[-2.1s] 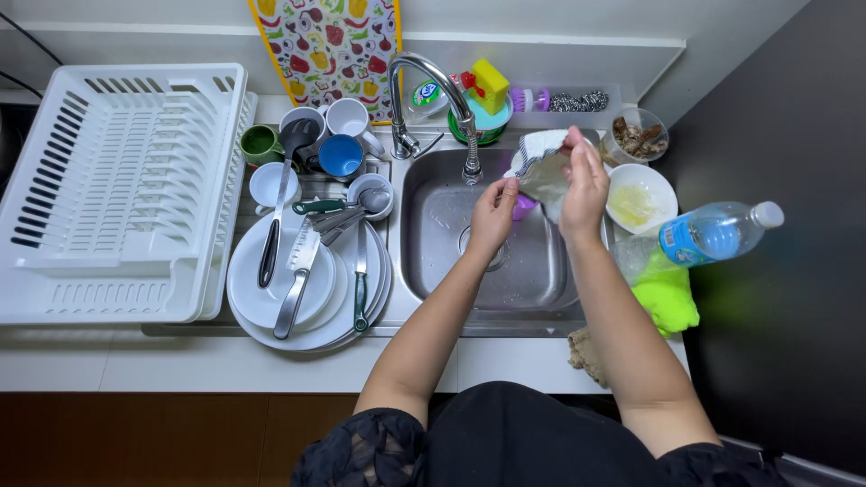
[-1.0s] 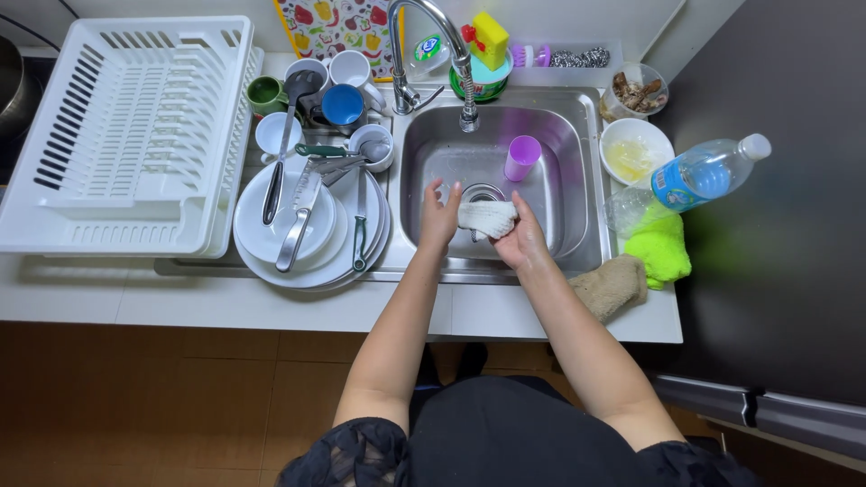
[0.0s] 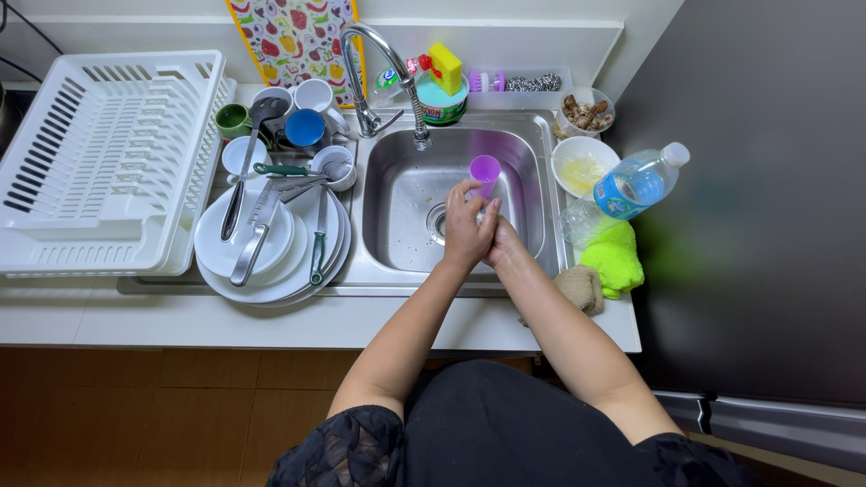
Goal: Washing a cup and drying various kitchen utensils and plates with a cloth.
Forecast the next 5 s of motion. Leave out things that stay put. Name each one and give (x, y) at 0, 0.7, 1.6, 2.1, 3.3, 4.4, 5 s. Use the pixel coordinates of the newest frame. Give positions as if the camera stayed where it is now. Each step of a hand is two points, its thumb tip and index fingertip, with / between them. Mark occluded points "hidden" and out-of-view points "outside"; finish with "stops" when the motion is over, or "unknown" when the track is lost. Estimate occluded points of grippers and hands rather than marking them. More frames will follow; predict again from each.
white cloth with grey trim: (482, 216) hidden hidden (502, 241) (543, 253) (531, 264) (531, 264)
neon green cloth: (612, 257) (612, 257) (612, 257) (612, 257) (613, 238) (374, 268) (391, 224)
left hand: (499, 204)/(486, 208) (404, 166)/(415, 197) (397, 175)/(406, 204) (496, 252)/(503, 217) (574, 284)/(576, 262) (359, 283)/(356, 242) (370, 217)/(367, 209)
right hand: (486, 202)/(472, 206) (421, 204)/(419, 213) (419, 209)/(409, 216) (507, 218)/(500, 218) (618, 259)/(628, 243) (393, 224)/(382, 227) (412, 209)/(407, 201)

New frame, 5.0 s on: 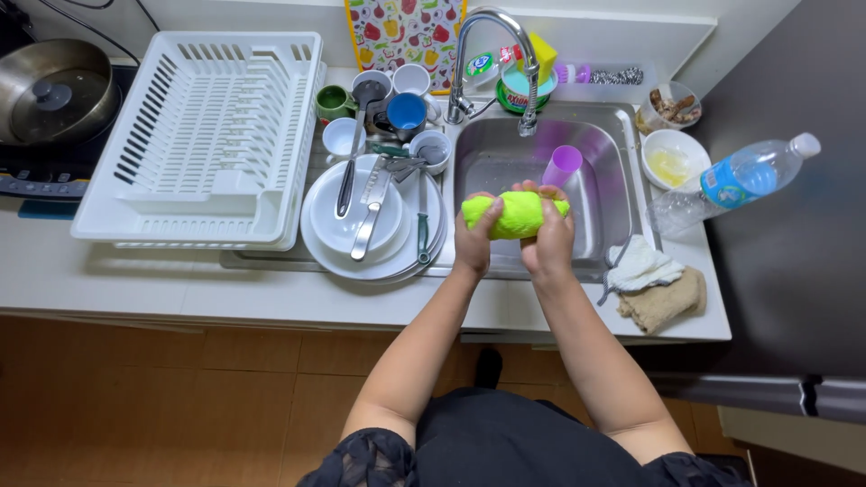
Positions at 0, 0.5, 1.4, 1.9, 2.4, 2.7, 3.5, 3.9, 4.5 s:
neon green cloth: (514, 214) (551, 193) (534, 187) (525, 184) (478, 178) (478, 198) (626, 222) (604, 217) (568, 208)
purple plastic cup: (562, 166) (562, 166) (562, 166) (562, 166) (562, 166) (562, 166) (562, 166) (563, 165) (626, 118)
left hand: (504, 204)/(493, 197) (572, 160)/(566, 173) (541, 212)/(543, 212) (524, 148)/(528, 166) (463, 167)/(456, 162) (467, 192)/(464, 188) (565, 167)/(548, 167) (559, 167)/(560, 150) (602, 144)/(626, 105)
right hand: (541, 198)/(536, 190) (550, 210)/(545, 216) (489, 241)/(481, 228) (528, 187)/(521, 185) (519, 160)/(501, 167) (510, 172)/(477, 179) (648, 214)/(662, 201) (620, 201)/(617, 193) (578, 182)/(575, 175)

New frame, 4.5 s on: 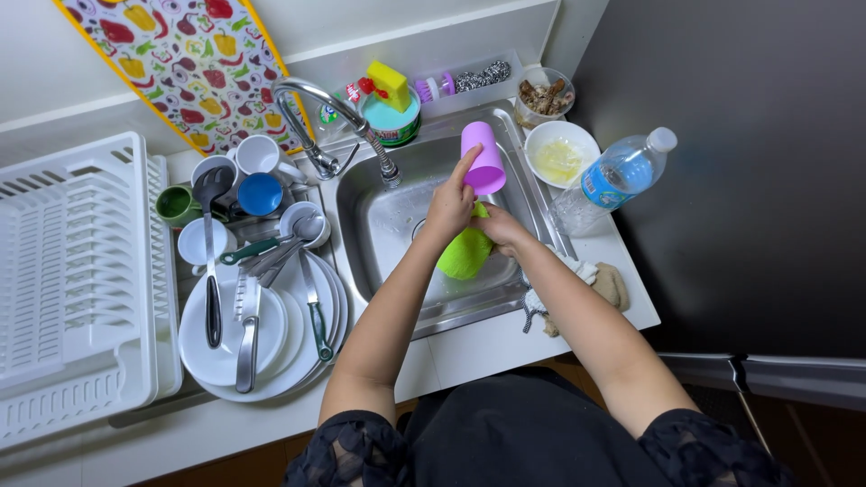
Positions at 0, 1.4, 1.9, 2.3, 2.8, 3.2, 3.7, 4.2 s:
neon green cloth: (464, 249) (489, 238) (447, 238) (434, 245) (417, 258) (424, 265) (425, 250) (426, 253)
purple plastic cup: (482, 157) (463, 196) stops
left hand: (467, 190)/(476, 146) (452, 199)/(440, 195) (457, 262)/(432, 223) (430, 274)/(416, 240) (441, 268)/(417, 250) (443, 277)/(432, 266) (427, 278)/(403, 242) (442, 274)/(431, 258)
right hand: (466, 220)/(463, 210) (485, 224)/(490, 216) (446, 219)/(446, 220) (418, 225)/(431, 215) (422, 212)/(415, 230) (424, 209)/(422, 233) (415, 230)/(433, 223) (424, 236)/(432, 227)

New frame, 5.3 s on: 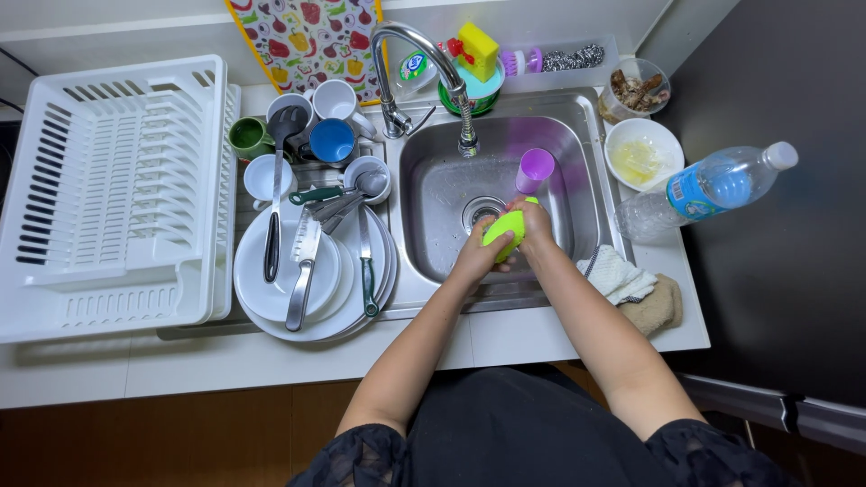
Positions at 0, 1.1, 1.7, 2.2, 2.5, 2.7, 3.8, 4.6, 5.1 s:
neon green cloth: (505, 230) hidden (478, 222) (506, 238) (492, 235) (471, 242) (466, 285) (447, 272) (423, 280)
left hand: (510, 234)/(497, 220) (509, 226)/(488, 241) (471, 180)/(478, 208) (496, 222)/(489, 210) (495, 241)/(474, 215) (476, 233)/(457, 216) (494, 239)/(491, 245) (470, 215)/(465, 235) (414, 295)/(405, 277)
right hand: (512, 206)/(514, 200) (451, 275)/(452, 278) (489, 212)/(491, 206) (539, 210)/(527, 212) (522, 215)/(496, 214) (521, 225)/(500, 231) (459, 306)/(461, 307) (445, 306)/(438, 302) (427, 233)/(424, 222)

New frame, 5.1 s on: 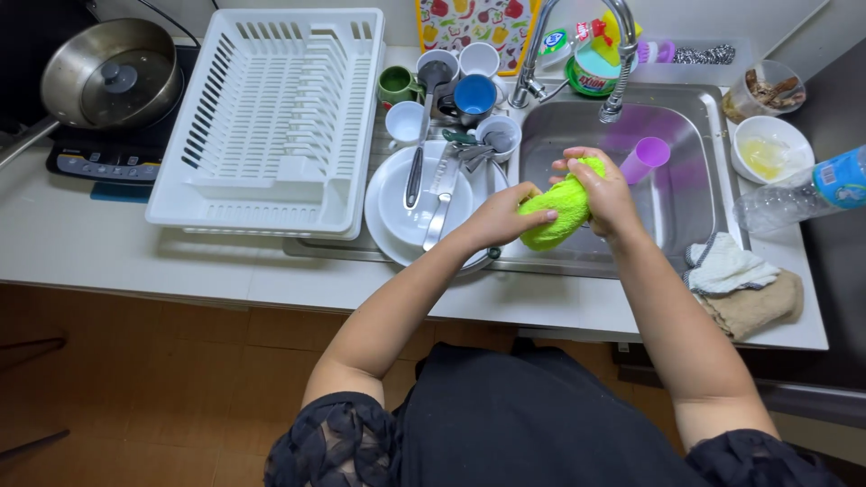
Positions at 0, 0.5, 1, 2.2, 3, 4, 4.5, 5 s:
neon green cloth: (559, 208) (470, 197) (519, 191) (551, 175) (486, 217) (533, 205) (523, 191) (526, 197)
large steel knife with metal handle: (442, 198) (442, 198) (442, 198) (442, 198) (442, 198) (444, 172) (428, 190) (507, 162)
left hand: (553, 217)/(540, 205) (448, 170)/(447, 156) (470, 182)/(458, 151) (494, 166)/(498, 164) (456, 196)/(467, 193) (442, 205)/(436, 194) (437, 207)/(417, 198) (507, 215)/(503, 187)
right hand: (572, 163)/(569, 154) (505, 200)/(484, 187) (543, 175)/(539, 152) (603, 160)/(591, 154) (527, 163)/(506, 149) (578, 180)/(554, 163) (562, 159)/(538, 141) (547, 159)/(514, 153)

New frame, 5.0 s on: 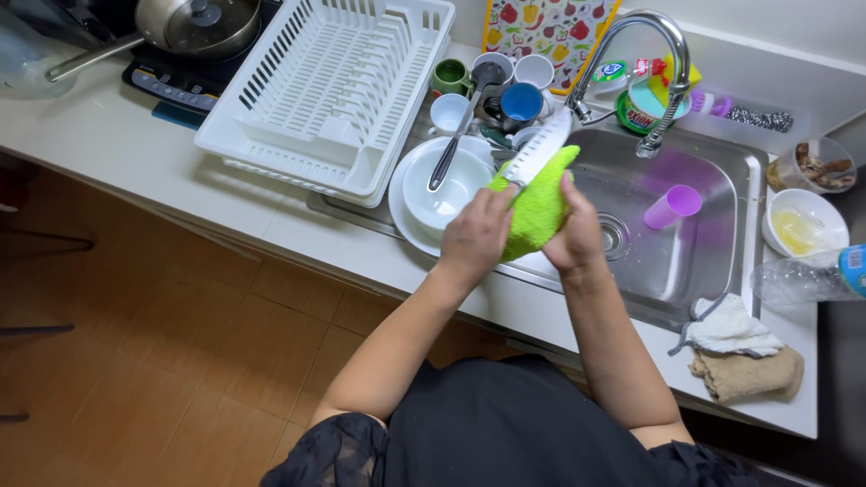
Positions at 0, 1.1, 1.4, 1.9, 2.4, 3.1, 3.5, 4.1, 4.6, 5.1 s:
neon green cloth: (537, 207) (464, 180) (457, 190) (478, 196) (469, 200) (459, 207) (506, 189) (366, 171) (347, 170) (341, 183)
large steel knife with metal handle: (525, 165) (381, 204) (376, 162) (437, 203) (450, 146) (431, 168) (426, 211) (405, 135) (374, 103) (348, 103)
left hand: (512, 215)/(515, 187) (352, 230)/(357, 210) (349, 182)/(360, 177) (408, 237)/(417, 215) (419, 183)/(433, 175) (409, 210)/(406, 185) (391, 238)/(398, 220) (358, 188)/(368, 165) (335, 152)/(332, 138) (349, 117)/(361, 107)
right hand: (565, 175)/(537, 163) (467, 174)/(472, 174) (480, 184)/(482, 179) (502, 186)/(508, 175) (509, 190)/(509, 177) (474, 190)/(479, 182) (528, 177)/(561, 161) (383, 179)/(390, 164) (379, 135)/(372, 128) (357, 109)/(347, 103)

